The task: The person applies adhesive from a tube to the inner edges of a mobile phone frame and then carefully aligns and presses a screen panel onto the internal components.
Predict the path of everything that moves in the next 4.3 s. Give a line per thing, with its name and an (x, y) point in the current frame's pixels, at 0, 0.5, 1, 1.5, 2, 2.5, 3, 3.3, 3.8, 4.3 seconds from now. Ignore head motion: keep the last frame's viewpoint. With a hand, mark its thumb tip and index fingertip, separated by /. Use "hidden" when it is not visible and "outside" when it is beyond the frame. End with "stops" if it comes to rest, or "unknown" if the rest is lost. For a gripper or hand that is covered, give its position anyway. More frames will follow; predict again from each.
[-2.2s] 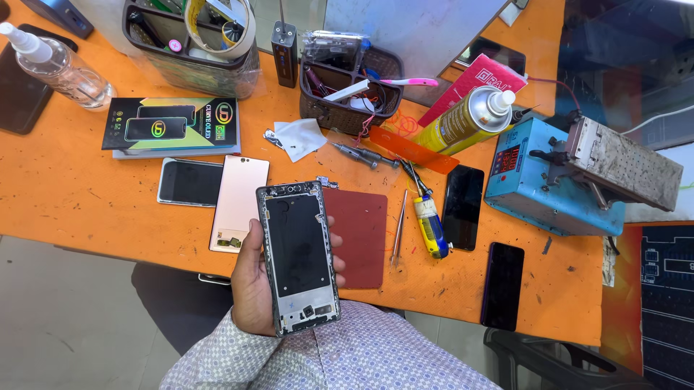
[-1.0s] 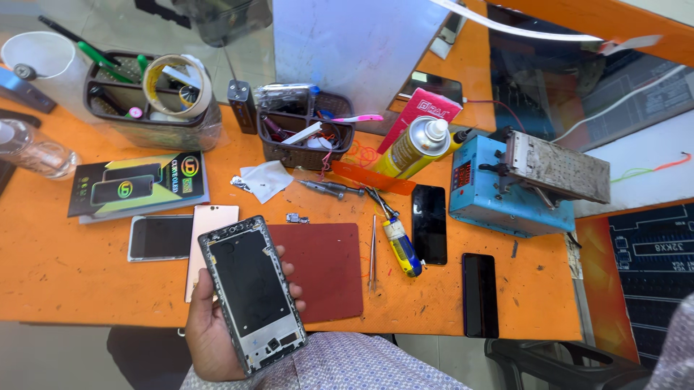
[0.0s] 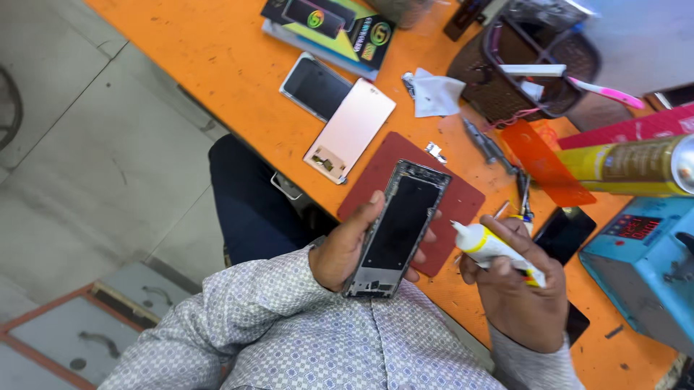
open phone frame: (398, 230) (402, 243) (403, 245) (403, 243) (405, 247) (406, 246) (407, 249) (407, 250) (409, 244) (409, 233)
white and yellow adhesive tube: (499, 253) (480, 244) (484, 241) (489, 242) (489, 241) (493, 239) (488, 244) (485, 243) (461, 257) (440, 267)
left hand: (374, 191)/(430, 210) (383, 208)/(435, 227) (381, 209)/(442, 229) (382, 209)/(444, 232) (387, 213)/(443, 234) (388, 213)/(444, 233) (390, 215)/(443, 240) (392, 217)/(444, 238) (381, 204)/(440, 232) (375, 191)/(440, 220)
right hand: (499, 260)/(487, 220) (461, 232)/(482, 209) (480, 224)/(493, 209) (483, 217)/(494, 215) (479, 217)/(493, 215) (483, 221)/(500, 211) (473, 219)/(494, 216) (477, 215)/(493, 213) (449, 235)/(466, 222) (418, 249)/(434, 237)

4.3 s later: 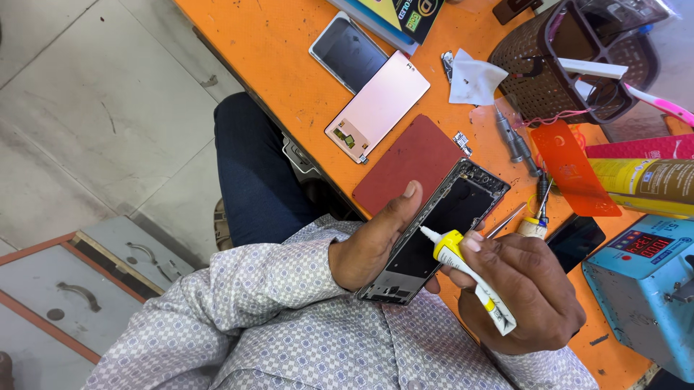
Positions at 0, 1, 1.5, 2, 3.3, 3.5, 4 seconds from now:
open phone frame: (436, 233) (430, 201) (425, 190) (422, 193) (428, 210) stops
white and yellow adhesive tube: (473, 275) (430, 296) (419, 306) (446, 289) (501, 227) (505, 230) (517, 223)
left hand: (409, 184)/(468, 222) (407, 162)/(461, 195) (399, 151)/(455, 180) (389, 152)/(451, 175) (395, 179)/(453, 199) (397, 179)/(455, 196) (397, 177)/(459, 182)
right hand: (449, 252)/(472, 243) (407, 281)/(428, 265) (395, 297)/(412, 275) (423, 280)/(431, 256) (491, 211)/(521, 197) (497, 210)/(527, 200) (509, 206)/(543, 195)

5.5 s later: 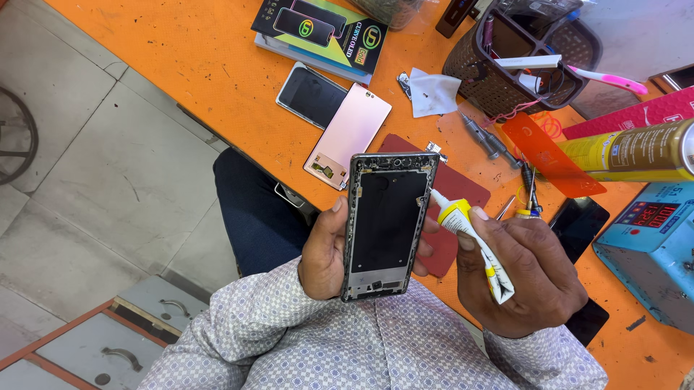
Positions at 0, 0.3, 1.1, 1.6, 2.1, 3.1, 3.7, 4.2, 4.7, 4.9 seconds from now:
open phone frame: (386, 224) (382, 221) (355, 197) (340, 179) (332, 176) (335, 172) (343, 169) (348, 169) (353, 167) (355, 166)
white and yellow adhesive tube: (476, 242) (468, 250) (436, 278) (431, 288) (430, 294) (423, 298) (411, 304) (400, 312) (390, 320) (385, 319)
left hand: (336, 194)/(414, 191) (329, 188)/(411, 186) (299, 168)/(373, 144) (279, 159)/(361, 142) (268, 159)/(353, 137) (267, 159)/(355, 141) (276, 159)/(359, 136) (278, 161)/(369, 135) (284, 163)/(370, 146) (286, 163)/(371, 147)
right hand: (470, 226)/(485, 209) (459, 235)/(472, 216) (430, 266)/(440, 247) (421, 279)/(434, 262) (420, 284)/(436, 266) (416, 286)/(429, 271) (405, 289)/(416, 272) (397, 296)/(407, 278) (382, 299)/(397, 286) (378, 295)/(390, 284)

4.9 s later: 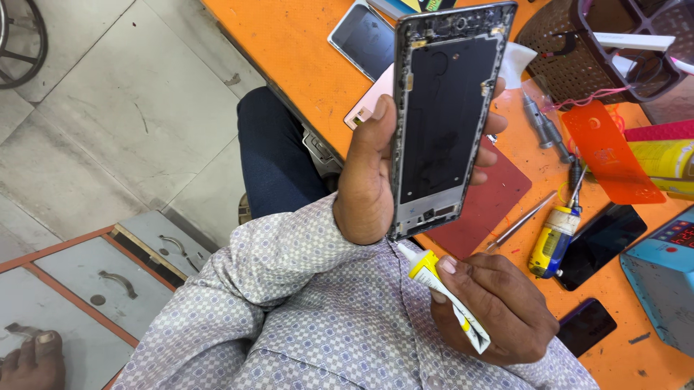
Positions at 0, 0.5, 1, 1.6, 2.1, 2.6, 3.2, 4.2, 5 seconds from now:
open phone frame: (446, 121) (402, 122) (399, 121) (408, 103) (412, 105) (399, 141) (423, 201) (309, 134) (310, 129)
white and yellow adhesive tube: (446, 295) (520, 192) outside stops
left hand: (371, 102)/(463, 105) (347, 89)/(434, 67) (338, 88)/(432, 78) (343, 89)/(434, 70) (351, 92)/(436, 69) (367, 101)/(426, 105) (421, 124)/(447, 192) (255, 113)/(328, 90) (239, 103)/(321, 72)
right hand: (425, 269)/(449, 260) (512, 197)/(518, 180) outside (441, 223)/(442, 206) (423, 246)/(424, 237) (497, 195)/(510, 196) (435, 223)/(427, 173) (434, 143)/(427, 114) (408, 93)/(381, 64)

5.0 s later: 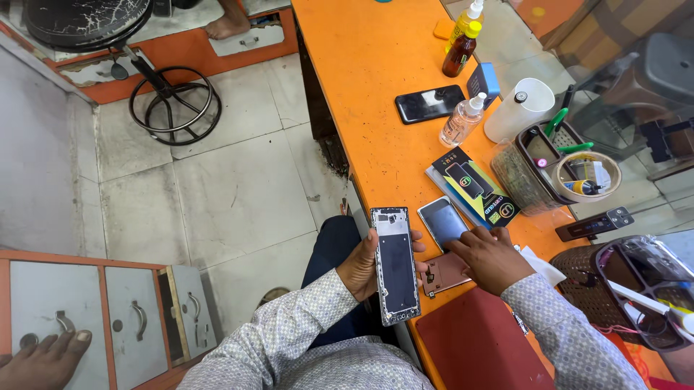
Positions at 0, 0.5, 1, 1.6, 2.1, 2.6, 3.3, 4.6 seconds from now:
open phone frame: (396, 265) (403, 263) (436, 279) (444, 295) (449, 294) (457, 287) (468, 303) (471, 311)
screen panel with copper-pink back: (455, 269) (509, 274) (517, 319) (549, 312) (541, 312) (565, 340) (563, 357) (568, 371)
smartphone in clear case: (445, 224) (463, 239) (473, 259) (485, 261) stops
left hand: (368, 231)/(416, 235) (376, 227)/(423, 233) (427, 235)/(459, 257) (433, 258)/(467, 274) (447, 258)/(470, 265) (454, 243)/(489, 275) (467, 258)/(505, 292) (460, 279)/(502, 292)
right hand: (464, 274)/(451, 246) (511, 280)/(514, 276) (544, 330)/(513, 302) (511, 341)/(516, 310) (506, 325)/(512, 302) (573, 368)/(527, 321) outside/(517, 340) outside/(532, 344)

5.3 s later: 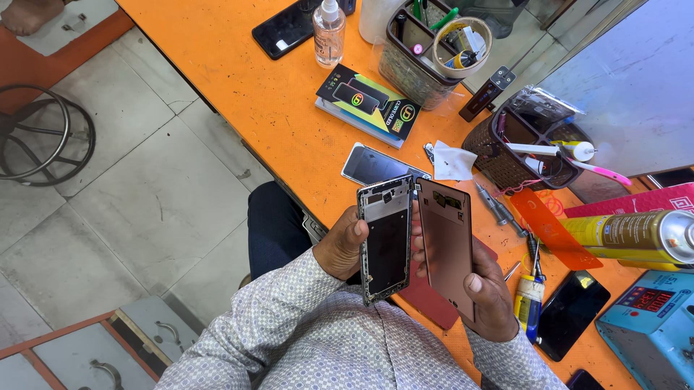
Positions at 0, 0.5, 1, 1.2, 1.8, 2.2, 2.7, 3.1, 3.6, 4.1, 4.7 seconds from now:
open phone frame: (385, 238) (385, 239) (388, 240) (392, 239) (392, 226) (391, 228) (388, 228) (389, 228) (389, 228) (392, 235) (387, 224)
screen panel with copper-pink back: (447, 247) (446, 247) (443, 246) (431, 232) (401, 222) (399, 224) (395, 224) (395, 225) (395, 225) (395, 232) (387, 224)
left hand: (356, 226)/(412, 207) (357, 225)/(412, 208) (364, 231)/(413, 215) (370, 236)/(413, 217) (373, 253)/(412, 211) (368, 256)/(414, 205) (367, 258)/(414, 203) (364, 254)/(416, 200) (361, 254)/(416, 199) (354, 243)/(417, 201) (348, 185)/(407, 201)
right hand: (469, 276)/(435, 229) (469, 276)/(435, 231) (460, 278)/(435, 227) (430, 281)/(433, 225) (380, 281)/(408, 227) (378, 283)/(404, 228) (379, 284)/(402, 228) (380, 284)/(403, 227) (380, 285)/(402, 227) (387, 277)/(401, 225) (383, 260)/(391, 208)

